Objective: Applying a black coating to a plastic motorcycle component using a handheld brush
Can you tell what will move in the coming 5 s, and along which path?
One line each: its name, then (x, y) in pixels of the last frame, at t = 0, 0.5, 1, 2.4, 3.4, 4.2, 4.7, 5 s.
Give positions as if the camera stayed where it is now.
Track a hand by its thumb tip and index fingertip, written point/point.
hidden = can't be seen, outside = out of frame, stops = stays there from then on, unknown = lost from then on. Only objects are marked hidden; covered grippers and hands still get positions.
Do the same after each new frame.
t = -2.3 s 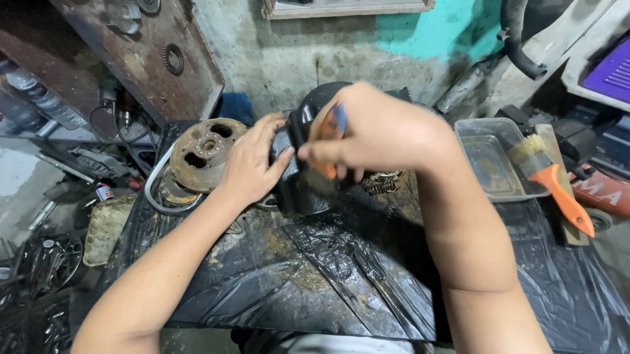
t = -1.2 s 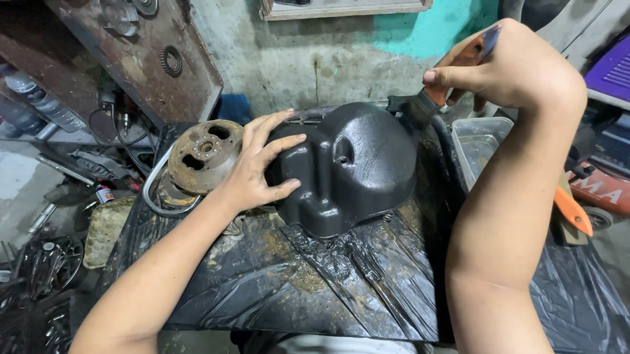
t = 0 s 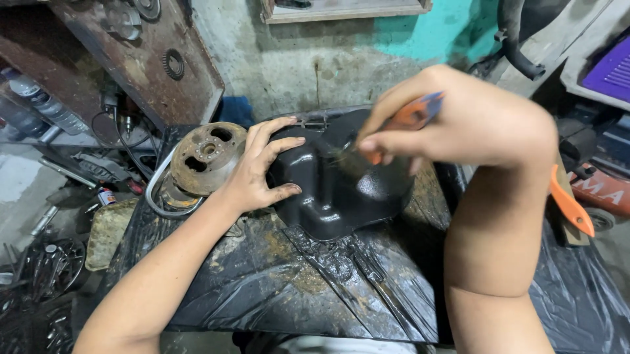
black plastic engine cover: (339, 179) (342, 171) (341, 161) (340, 173) (340, 178) (311, 190) (334, 183) (335, 178)
orange paintbrush with blue tip: (382, 143) (444, 97) (434, 107) (450, 97) (426, 88) (323, 170) (295, 118) (329, 114)
left hand: (300, 190)/(302, 140) (299, 177)/(299, 136) (292, 162)/(289, 129) (301, 196)/(286, 125) (295, 199)/(287, 129) (261, 191)/(235, 129) (268, 193)/(261, 119) (278, 185)/(237, 131)
right hand: (366, 152)/(362, 156) (431, 100)/(427, 102) (422, 104)/(421, 121) (430, 96)/(429, 114) (404, 71)/(425, 96) (315, 175)/(314, 180) (278, 134)/(287, 128) (327, 115)/(328, 121)

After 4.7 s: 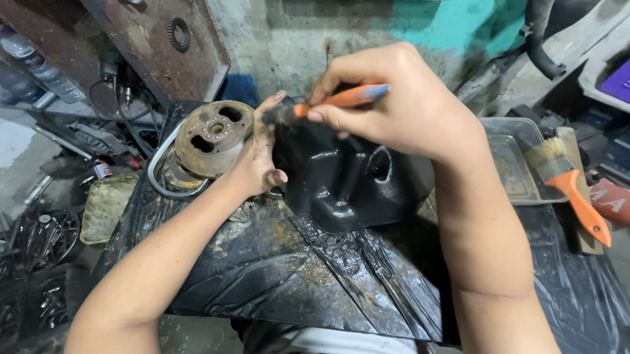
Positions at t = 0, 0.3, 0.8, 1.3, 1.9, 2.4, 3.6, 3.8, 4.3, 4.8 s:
black plastic engine cover: (351, 175) (353, 170) (358, 171) (353, 173) (361, 149) (357, 168) (358, 172) (359, 170) (352, 154) (355, 150)
orange paintbrush with blue tip: (325, 104) (359, 102) (372, 117) (343, 118) (316, 185) (442, 91) (444, 112) (467, 121) (358, 201) (339, 218)
left hand: (281, 181)/(278, 102) (291, 173)/(254, 112) (301, 174)/(265, 116) (267, 148)/(280, 92) (280, 154)/(286, 100) (279, 150)/(290, 103) (289, 141)/(302, 110) stops
right hand: (304, 120)/(315, 115) (357, 103)/(358, 110) (376, 118)/(364, 125) (350, 126)/(334, 127) (312, 202)/(303, 207) (448, 113)/(432, 105) (410, 120)/(429, 130) (447, 135)/(439, 127) (368, 209)/(380, 219) (358, 221)/(366, 235)

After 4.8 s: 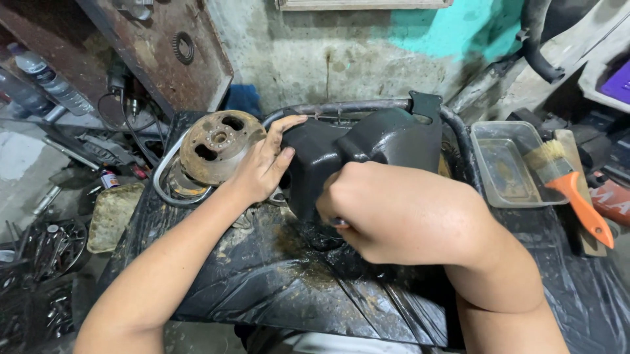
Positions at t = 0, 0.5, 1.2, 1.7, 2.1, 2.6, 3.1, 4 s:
black plastic engine cover: (352, 154) (353, 151) (356, 173) stops
orange paintbrush with blue tip: (337, 220) (313, 212) (506, 157) (464, 120) (455, 127) (415, 120) (452, 117) (430, 145)
left hand: (291, 148)/(302, 118) (290, 149)/(302, 119) (291, 150)/(295, 112) (282, 137)/(273, 98) (285, 140)/(276, 96) (291, 172)/(289, 109) (292, 159)/(305, 123) (295, 155)/(307, 124)
right hand: (354, 223)/(363, 236) (320, 213)/(338, 219) (486, 174)/(472, 156) (452, 144)/(441, 123) (443, 155)/(433, 126) (427, 142)/(394, 120) (456, 130)/(433, 122) (435, 152)/(408, 149)

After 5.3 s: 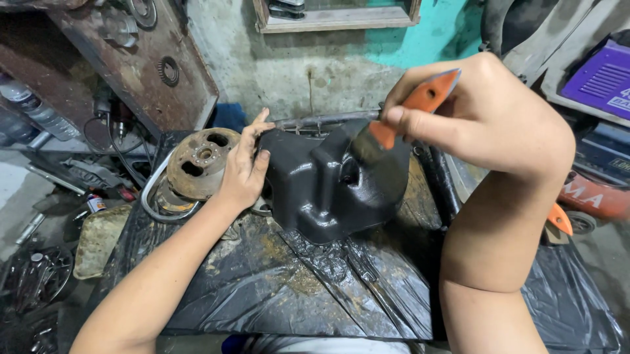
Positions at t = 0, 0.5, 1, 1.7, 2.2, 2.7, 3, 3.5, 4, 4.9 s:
black plastic engine cover: (335, 181) (334, 181) (331, 183) (333, 178) (330, 161) (323, 160) (322, 159) (314, 159) (322, 162) (333, 185)
orange paintbrush with blue tip: (402, 115) (403, 109) (400, 171) (395, 139) (424, 104) (390, 142) (365, 134) (334, 182) (334, 104) (373, 147)
left hand: (267, 152)/(273, 127) (268, 155)/(278, 129) (283, 179)/(283, 129) (293, 184)/(289, 136) (276, 156)/(274, 130) (272, 152)/(275, 126) (275, 163)/(280, 161) (276, 160)/(290, 166) (264, 160)/(285, 156) (289, 188)/(284, 140)
right hand: (388, 117)/(391, 128) (391, 113)/(393, 127) (400, 191)/(377, 178) (394, 155)/(382, 146) (416, 109)/(416, 114) (393, 151)/(379, 145) (359, 144)/(358, 139) (337, 188)/(339, 192) (328, 117)/(322, 108) (368, 154)/(368, 164)

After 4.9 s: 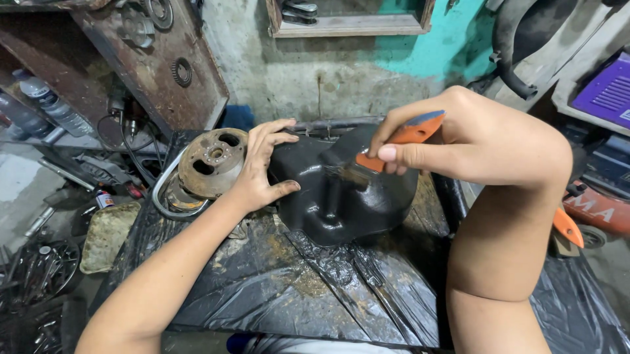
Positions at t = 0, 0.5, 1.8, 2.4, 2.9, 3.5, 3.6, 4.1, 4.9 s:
orange paintbrush with blue tip: (387, 149) (408, 112) (341, 142) (325, 121) (320, 113) (322, 102) (316, 111) (338, 88) (352, 98)
left hand: (299, 189)/(296, 141) (309, 212)/(304, 144) (305, 212)/(277, 147) (305, 203)/(282, 165) (309, 197)/(296, 179) (307, 196)/(293, 169) (307, 197)/(289, 173) (308, 195)/(298, 176) (306, 198)/(298, 177)
right hand: (382, 157)/(381, 166) (400, 114)/(401, 119) (331, 153)/(329, 144) (316, 119)/(325, 135) (316, 115)/(314, 116) (317, 98)/(315, 98) (314, 105)/(324, 118) (336, 90)/(332, 83) (370, 105)/(358, 87)

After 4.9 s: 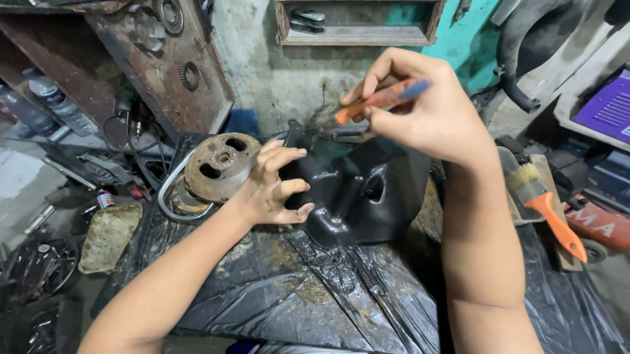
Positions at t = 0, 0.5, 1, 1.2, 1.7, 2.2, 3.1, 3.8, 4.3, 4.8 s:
orange paintbrush with blue tip: (362, 108) (367, 120) (373, 125) (392, 122) (455, 103) (430, 99) (441, 117) (422, 125) (396, 145) (420, 136)
left hand: (313, 204)/(305, 184) (314, 203)/(302, 183) (312, 202)/(297, 181) (313, 201)/(296, 179) (310, 208)/(299, 149) (313, 197)/(291, 129) (314, 200)/(296, 139) stops
right hand: (380, 115)/(369, 98) (361, 116)/(370, 94) (376, 127)/(383, 109) (399, 130)/(406, 115) (459, 98)/(465, 100) (413, 84)/(417, 85) (426, 122)/(428, 133) (395, 123)/(408, 148) (362, 156)/(370, 157) (392, 144)/(396, 145)

